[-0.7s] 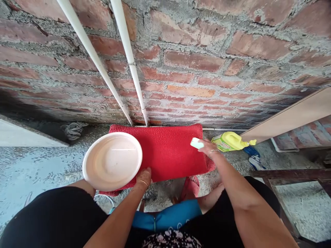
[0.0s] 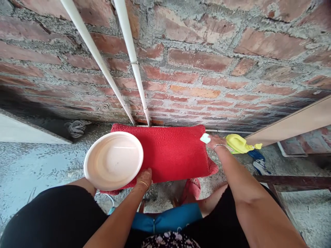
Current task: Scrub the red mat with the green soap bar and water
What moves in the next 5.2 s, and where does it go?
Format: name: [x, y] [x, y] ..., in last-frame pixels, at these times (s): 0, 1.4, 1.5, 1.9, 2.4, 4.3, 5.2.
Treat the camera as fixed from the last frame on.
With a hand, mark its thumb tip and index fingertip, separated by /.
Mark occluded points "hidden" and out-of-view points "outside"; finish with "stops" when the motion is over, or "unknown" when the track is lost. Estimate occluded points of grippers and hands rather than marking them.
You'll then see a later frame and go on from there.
pale green soap bar: [206, 138] [206, 144] [207, 146] [206, 149] [206, 156] [210, 168] [196, 150]
right hand: [207, 144]/[207, 138] [206, 151]/[208, 145] [207, 152]/[208, 146] [209, 157]/[208, 148] [214, 164]/[208, 153] [215, 173]/[207, 165] [198, 153]/[194, 147]

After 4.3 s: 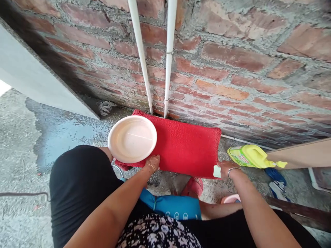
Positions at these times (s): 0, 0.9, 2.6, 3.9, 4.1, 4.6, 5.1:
pale green soap bar: [218, 171] [207, 150] [217, 143] [178, 139] [173, 139] [203, 151] [212, 160]
right hand: [222, 176]/[215, 167] [208, 152]/[206, 146] [216, 149]/[219, 142] [174, 144]/[180, 138] [170, 145]/[174, 139] [198, 154]/[205, 151] [208, 162]/[214, 159]

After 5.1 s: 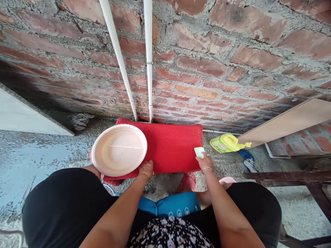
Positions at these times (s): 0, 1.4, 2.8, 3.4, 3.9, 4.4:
pale green soap bar: [200, 153] [185, 152] [172, 158] [177, 162] [197, 166] [203, 165]
right hand: [197, 156]/[202, 152] [187, 159]/[186, 150] [177, 164]/[174, 157] [183, 168]/[178, 160] [201, 172]/[198, 164] [209, 170]/[205, 163]

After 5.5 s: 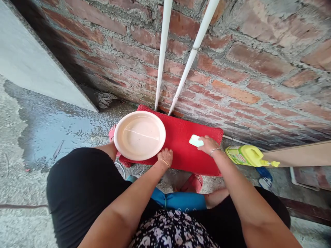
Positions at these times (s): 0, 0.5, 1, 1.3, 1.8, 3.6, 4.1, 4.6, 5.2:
pale green soap bar: [197, 141] [205, 143] [183, 127] [167, 121] [226, 147] [170, 158] [193, 163] [205, 172] [202, 157]
left hand: [170, 157]/[170, 153] [171, 166]/[172, 145] [171, 165]/[173, 145] [171, 160]/[173, 145] [170, 166]/[172, 145] [152, 173]/[154, 169] unknown
right hand: [199, 148]/[198, 141] [208, 149]/[207, 142] [185, 134]/[185, 127] [170, 127]/[169, 120] [223, 151]/[227, 147] [176, 165]/[173, 157] [197, 170]/[195, 163] [207, 176]/[204, 170] [204, 163]/[202, 156]

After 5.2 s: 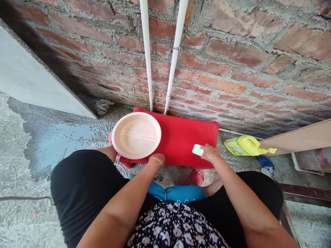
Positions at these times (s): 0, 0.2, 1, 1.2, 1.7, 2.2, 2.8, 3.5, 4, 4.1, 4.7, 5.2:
pale green soap bar: [198, 150] [191, 151] [175, 143] [165, 141] [206, 145] [188, 139] [195, 148] [219, 154] [219, 149] [225, 151] [223, 147] [220, 146]
right hand: [201, 156]/[198, 149] [195, 158]/[193, 151] [179, 149]/[176, 142] [171, 146]/[168, 140] [209, 152]/[208, 144] [190, 147]/[189, 139] [194, 155]/[197, 147] [216, 157]/[220, 153] [217, 153]/[220, 150] [220, 154]/[224, 151] [219, 149]/[223, 148] [217, 149]/[222, 147]

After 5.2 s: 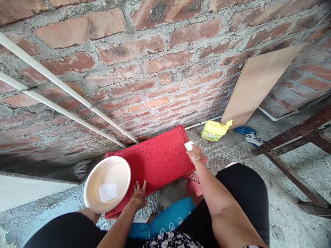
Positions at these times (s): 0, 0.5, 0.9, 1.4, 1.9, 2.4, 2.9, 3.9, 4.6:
pale green soap bar: [189, 146] [156, 160] [183, 150] [162, 151] [160, 163] [179, 155] [179, 152] [147, 150] [136, 150]
left hand: [143, 205]/[144, 181] [145, 207]/[145, 181] [145, 206]/[145, 182] [147, 201]/[146, 181] [153, 188]/[146, 171] [153, 184]/[146, 171] [151, 183]/[146, 171] [152, 185]/[146, 171] [153, 187]/[146, 171]
right hand: [188, 151]/[192, 146] [160, 164]/[159, 158] [184, 155]/[185, 148] [167, 155]/[165, 149] [165, 166]/[161, 159] [182, 159]/[180, 153] [181, 155]/[178, 149] [150, 154]/[148, 148] [139, 154]/[137, 149]

